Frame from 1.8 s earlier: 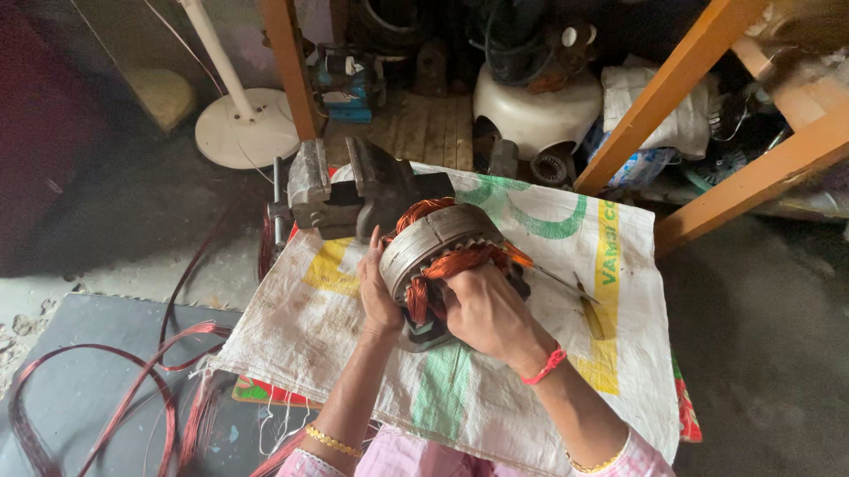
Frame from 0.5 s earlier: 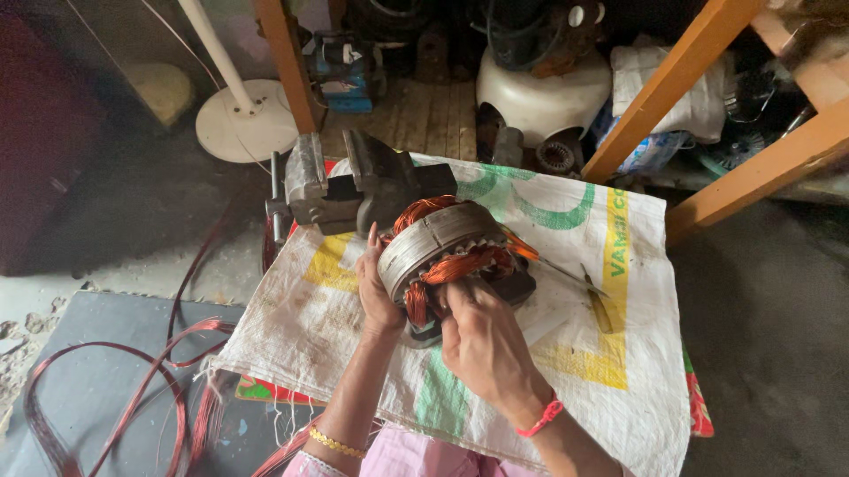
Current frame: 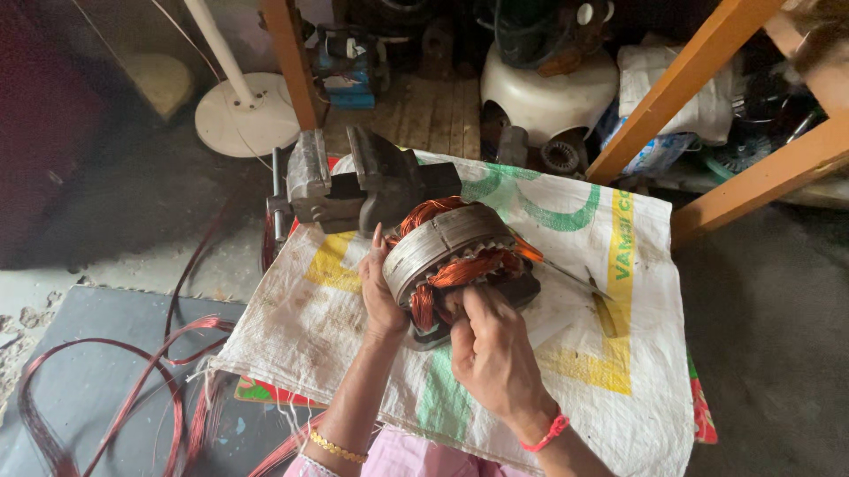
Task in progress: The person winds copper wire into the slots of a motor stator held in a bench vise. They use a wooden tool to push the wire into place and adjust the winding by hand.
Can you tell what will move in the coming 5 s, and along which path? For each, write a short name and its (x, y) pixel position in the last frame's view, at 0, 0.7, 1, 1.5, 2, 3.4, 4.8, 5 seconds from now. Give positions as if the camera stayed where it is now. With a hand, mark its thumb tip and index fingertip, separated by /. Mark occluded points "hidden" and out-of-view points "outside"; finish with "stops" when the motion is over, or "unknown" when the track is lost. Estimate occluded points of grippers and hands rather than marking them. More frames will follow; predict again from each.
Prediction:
left hand: (400, 261)/(380, 230) (380, 254)/(379, 227) (383, 254)/(382, 228) (378, 251)/(383, 227) (377, 249)/(382, 224) (394, 264)/(375, 234) (385, 261)/(376, 232) (392, 262)/(376, 234)
right hand: (464, 317)/(457, 308) (471, 301)/(462, 295) (457, 291)/(459, 290) (454, 296)/(448, 294) (461, 317)/(452, 306) (454, 301)/(448, 287) stops

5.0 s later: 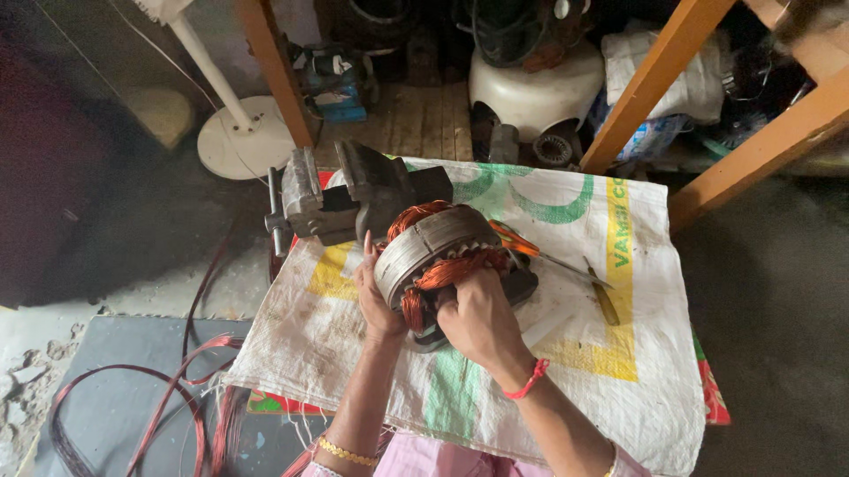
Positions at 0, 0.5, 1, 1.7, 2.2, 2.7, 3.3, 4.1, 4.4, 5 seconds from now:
left hand: (385, 264)/(367, 238) (393, 264)/(362, 234) (398, 266)/(361, 233) (379, 267)/(364, 239) (372, 264)/(365, 238) (365, 252)/(391, 254) (363, 253)/(390, 261) (369, 253)/(395, 258) (362, 253)/(389, 256) (359, 253)/(385, 256)
right hand: (445, 296)/(442, 280) (447, 306)/(435, 294) (450, 316)/(438, 306) (441, 291)/(440, 283) (438, 296)/(440, 290) (443, 308)/(435, 291) (444, 326)/(438, 308) (446, 296)/(442, 284) (446, 304)/(441, 299) (501, 318)/(487, 307)

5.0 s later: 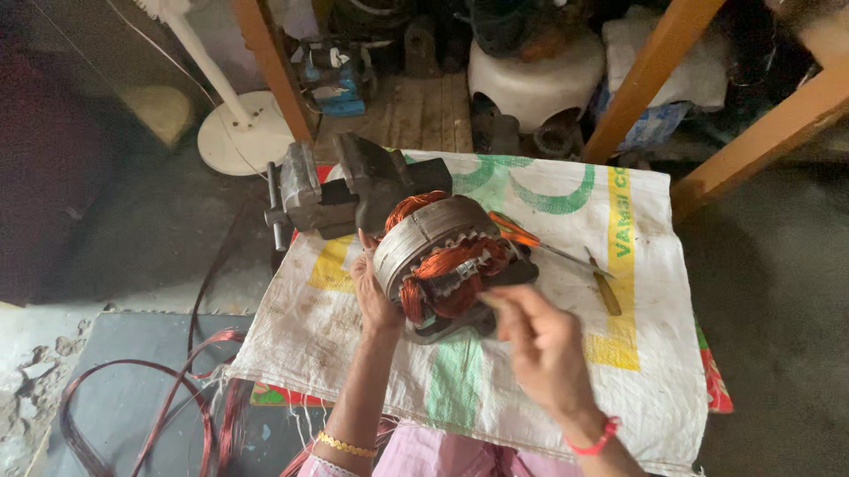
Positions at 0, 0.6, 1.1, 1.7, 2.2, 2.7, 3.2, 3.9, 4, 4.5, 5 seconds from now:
flat pointed wooden tool: (488, 299) (572, 323) stops
left hand: (361, 243)/(387, 246) (377, 252)/(383, 237) (374, 258)/(376, 240) (377, 253)/(388, 247) (367, 250)/(389, 242) (367, 252)/(384, 245) (359, 247)/(368, 230) (359, 235)/(388, 251) (358, 238)/(384, 236) (373, 247)/(396, 240) (386, 252)/(397, 253)
right hand: (505, 310)/(491, 299) (437, 312)/(445, 291) (437, 307)/(444, 301) (439, 308)/(439, 306) (435, 313)/(447, 311) (437, 313)/(439, 314) (440, 323)/(436, 304) (448, 308)/(442, 308) (448, 308)/(439, 308) (433, 314)/(429, 291) (437, 308)/(431, 298)

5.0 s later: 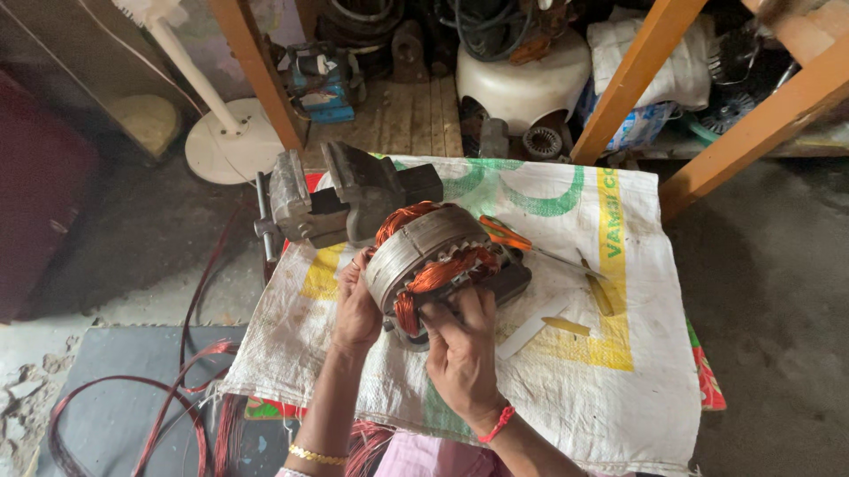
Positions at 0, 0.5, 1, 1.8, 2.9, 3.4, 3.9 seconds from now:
motor stator with copper windings: (428, 261) (428, 257) (425, 257) (425, 253) (414, 281) (442, 275) (436, 277)
left hand: (375, 262)/(386, 263) (377, 260)/(387, 256) (374, 257)/(389, 252) (368, 269)/(388, 263) (455, 365)/(381, 332) (453, 313)/(415, 218) (443, 298)/(405, 210)
right hand: (426, 318)/(420, 308) (423, 311)/(423, 292) (426, 320)/(418, 302) (434, 220)/(445, 193) (435, 318)/(374, 211) (482, 308)/(388, 210) (475, 289)/(383, 193)

